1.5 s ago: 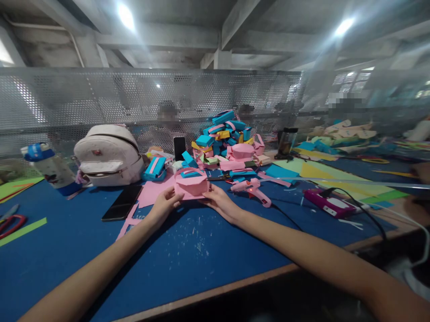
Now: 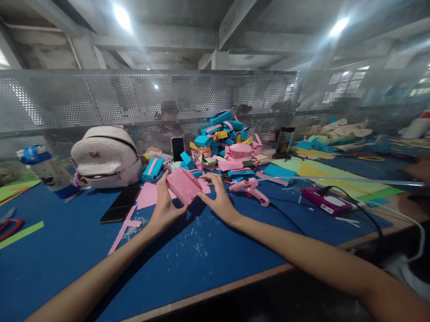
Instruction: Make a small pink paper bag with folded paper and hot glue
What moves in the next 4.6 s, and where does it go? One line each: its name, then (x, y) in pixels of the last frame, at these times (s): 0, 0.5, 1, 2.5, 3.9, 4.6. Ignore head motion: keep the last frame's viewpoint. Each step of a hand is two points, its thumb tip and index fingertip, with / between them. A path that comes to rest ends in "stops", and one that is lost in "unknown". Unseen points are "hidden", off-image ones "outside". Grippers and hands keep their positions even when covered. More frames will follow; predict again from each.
left hand: (188, 203)/(170, 171) (188, 204)/(180, 173) (189, 205)/(182, 175) (189, 205)/(183, 175) (189, 205)/(177, 173) (191, 205)/(179, 173)
right hand: (198, 194)/(200, 179) (193, 201)/(195, 196) (194, 199)/(196, 197) (195, 195)/(194, 192) stops

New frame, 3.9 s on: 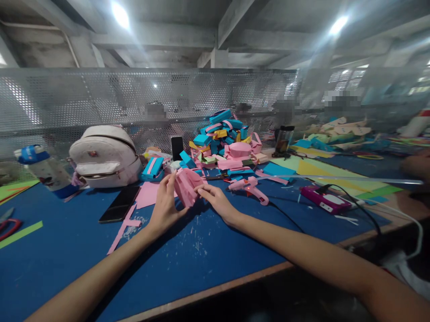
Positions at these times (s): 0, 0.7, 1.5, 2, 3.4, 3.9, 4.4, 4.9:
left hand: (188, 204)/(176, 172) (190, 204)/(178, 173) (191, 204)/(181, 180) (195, 209)/(188, 183) (194, 206)/(177, 176) (195, 208)/(187, 177) stops
right hand: (198, 189)/(194, 192) (197, 191)/(192, 190) (200, 185)/(194, 175) (199, 187)/(192, 173) (193, 199)/(191, 175) (194, 195)/(196, 197) (194, 197)/(196, 189) (196, 193)/(198, 186)

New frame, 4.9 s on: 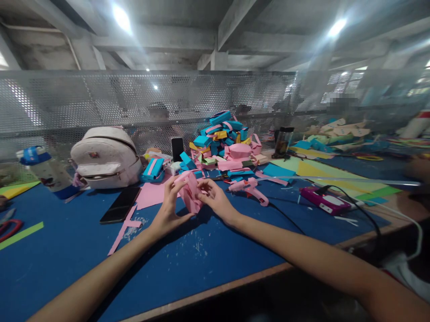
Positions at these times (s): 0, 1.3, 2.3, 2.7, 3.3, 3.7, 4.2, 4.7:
left hand: (195, 211)/(187, 181) (188, 195)/(190, 191) (185, 192)/(186, 190) (184, 191)/(184, 186) (183, 193)/(183, 192) (184, 193)/(184, 191) (185, 195)/(185, 193) (173, 185)/(172, 181)
right hand: (196, 194)/(199, 187) (197, 195)/(192, 182) (193, 201)/(201, 172) (196, 193)/(196, 185) (199, 189)/(198, 187) (197, 192)/(196, 190) (193, 200)/(195, 193) (199, 191)/(198, 185)

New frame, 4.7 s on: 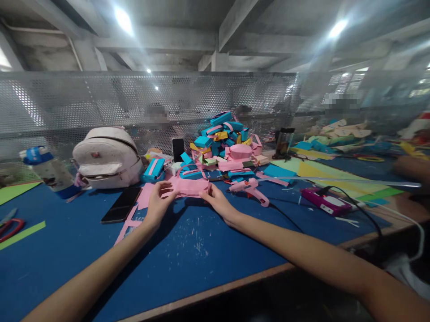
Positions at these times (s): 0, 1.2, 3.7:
small pink paper bag: (190, 186) (194, 197) hidden
left hand: (174, 185)/(173, 181) (191, 202)/(191, 189) (176, 191)/(175, 183)

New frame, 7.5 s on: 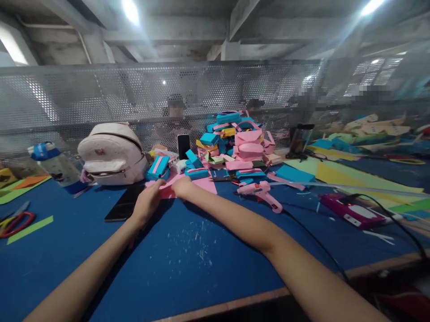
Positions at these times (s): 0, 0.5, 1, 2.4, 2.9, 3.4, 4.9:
left hand: (167, 193)/(167, 185) (168, 191)/(167, 184) (168, 190)/(166, 184) (169, 190)/(167, 181) (168, 187)/(167, 175) (167, 187)/(167, 177) (166, 185)/(165, 183)
right hand: (175, 199)/(175, 193) (173, 190)/(173, 183) unknown

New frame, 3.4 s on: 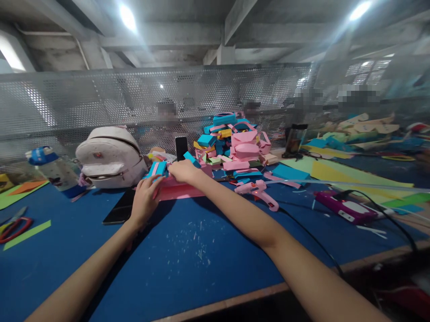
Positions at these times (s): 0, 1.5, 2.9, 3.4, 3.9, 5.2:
large pink paper sheet: (172, 187) (168, 189) (208, 231) (220, 246) (215, 239) (214, 246)
left hand: (165, 188)/(165, 178) (164, 186)/(163, 183) (169, 236)/(186, 229) (172, 212)/(182, 218) (180, 203)/(181, 206) (204, 298)/(212, 277)
right hand: (171, 178)/(171, 173) (175, 189)/(177, 185) (264, 240)/(247, 241) outside/(218, 291) (259, 312)/(225, 239) outside/(224, 275)

